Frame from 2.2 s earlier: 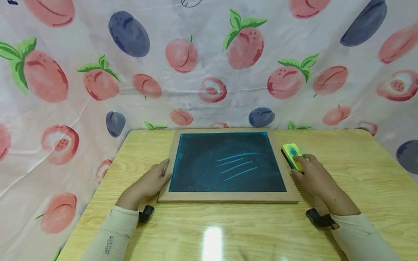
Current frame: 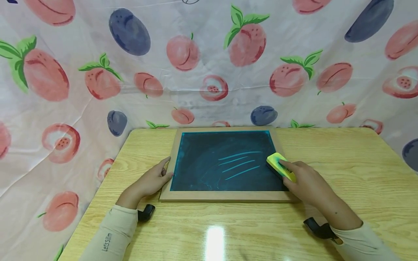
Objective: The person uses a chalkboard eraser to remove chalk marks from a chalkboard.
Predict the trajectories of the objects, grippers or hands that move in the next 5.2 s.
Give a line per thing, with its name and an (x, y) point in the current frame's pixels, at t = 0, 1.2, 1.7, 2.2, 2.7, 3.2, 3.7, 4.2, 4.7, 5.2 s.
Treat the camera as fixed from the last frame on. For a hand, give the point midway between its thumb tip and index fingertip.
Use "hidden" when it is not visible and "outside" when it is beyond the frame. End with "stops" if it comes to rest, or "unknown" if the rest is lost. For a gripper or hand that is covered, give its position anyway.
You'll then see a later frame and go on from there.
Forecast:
yellow chalkboard eraser: (281, 167) (271, 166) (256, 176) (250, 181) (265, 168) (272, 164) (264, 167) (246, 180) (242, 184) (255, 173)
right hand: (283, 170) (272, 170) (256, 182) (251, 185) (265, 174) (272, 169) (263, 173) (248, 187) (245, 192) (256, 182)

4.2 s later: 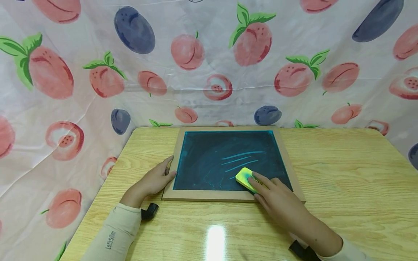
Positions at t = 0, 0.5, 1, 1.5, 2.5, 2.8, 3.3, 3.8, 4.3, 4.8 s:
yellow chalkboard eraser: (250, 181) (245, 184) (259, 174) (271, 167) (241, 183) (242, 183) (263, 169) (268, 167) (252, 174) (233, 181)
right hand: (252, 187) (248, 192) (260, 182) (272, 174) (244, 192) (245, 192) (264, 177) (269, 175) (252, 183) (236, 191)

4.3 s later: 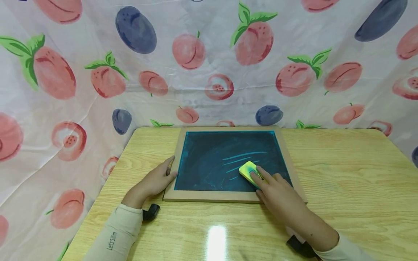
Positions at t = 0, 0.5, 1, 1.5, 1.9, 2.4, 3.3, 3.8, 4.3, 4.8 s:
yellow chalkboard eraser: (253, 174) (234, 181) (238, 180) (257, 169) (271, 161) (272, 161) (239, 180) (241, 176) (267, 161) (268, 162)
right hand: (253, 183) (237, 191) (240, 189) (258, 178) (272, 168) (273, 167) (241, 190) (244, 185) (267, 168) (267, 169)

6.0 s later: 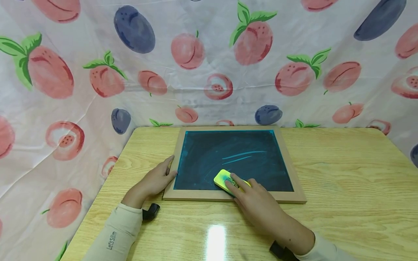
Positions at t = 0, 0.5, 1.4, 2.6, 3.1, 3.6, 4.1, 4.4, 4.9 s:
yellow chalkboard eraser: (229, 182) (240, 171) (256, 163) (226, 177) (242, 164) (260, 158) (252, 160) (237, 165) (218, 174)
right hand: (231, 191) (242, 179) (256, 171) (227, 185) (243, 172) (260, 165) (251, 167) (237, 172) (218, 182)

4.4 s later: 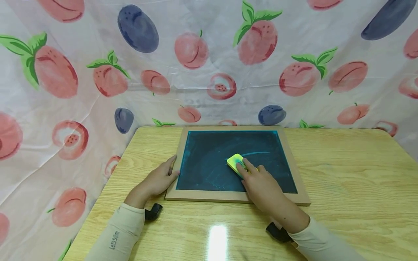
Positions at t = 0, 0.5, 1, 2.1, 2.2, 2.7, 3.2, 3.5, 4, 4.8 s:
yellow chalkboard eraser: (240, 165) (220, 175) (228, 170) (276, 156) (278, 155) (278, 154) (264, 158) (254, 161) (236, 173) (268, 156)
right hand: (240, 173) (221, 182) (230, 178) (277, 162) (279, 161) (279, 160) (264, 165) (255, 169) (238, 182) (269, 162)

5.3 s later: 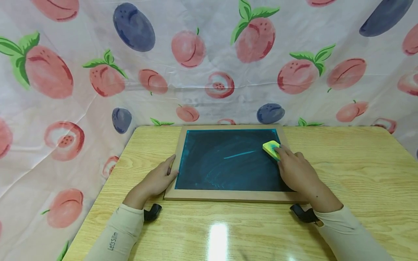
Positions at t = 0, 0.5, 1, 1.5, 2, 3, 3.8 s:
yellow chalkboard eraser: (274, 151) (264, 152) (235, 170) (232, 172) (253, 156) (257, 154) (220, 174)
right hand: (277, 155) (266, 158) (238, 178) (236, 179) (257, 161) (258, 160) (223, 181)

